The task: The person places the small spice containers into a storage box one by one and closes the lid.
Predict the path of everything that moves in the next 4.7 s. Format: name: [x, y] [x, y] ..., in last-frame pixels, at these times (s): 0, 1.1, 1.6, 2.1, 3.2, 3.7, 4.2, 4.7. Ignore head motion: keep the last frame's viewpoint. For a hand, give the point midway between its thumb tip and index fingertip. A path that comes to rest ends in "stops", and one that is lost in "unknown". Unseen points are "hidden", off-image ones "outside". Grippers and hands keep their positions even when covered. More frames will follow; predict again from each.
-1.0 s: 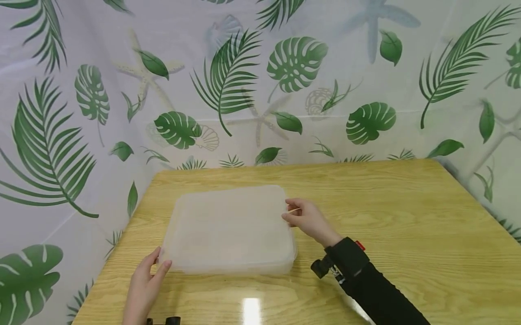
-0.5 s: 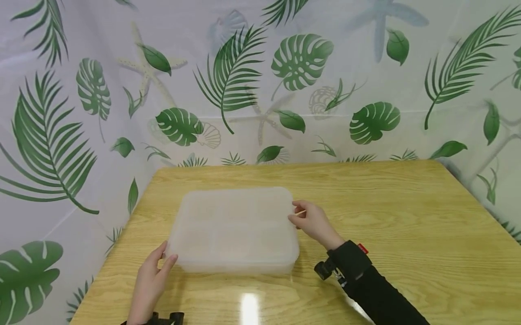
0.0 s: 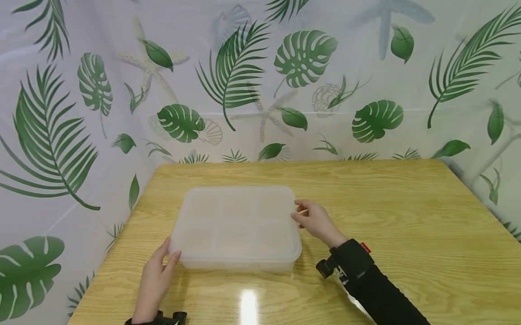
left hand: [190, 236] [187, 215] [198, 206] [197, 209] [192, 223] [193, 218] [193, 220] [192, 205]
right hand: [299, 204] [300, 197] [297, 193] [296, 194] [298, 206] [297, 204] [298, 206] [295, 197]

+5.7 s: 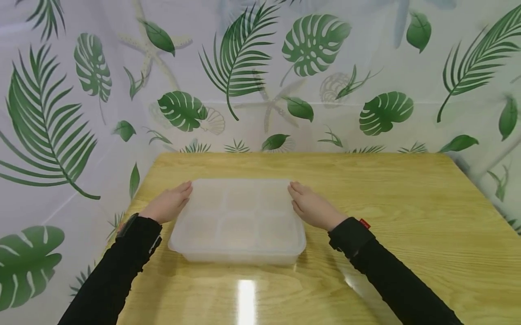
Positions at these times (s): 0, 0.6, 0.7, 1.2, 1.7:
left hand: [204, 192] [197, 235] stops
right hand: [296, 194] [301, 241] stops

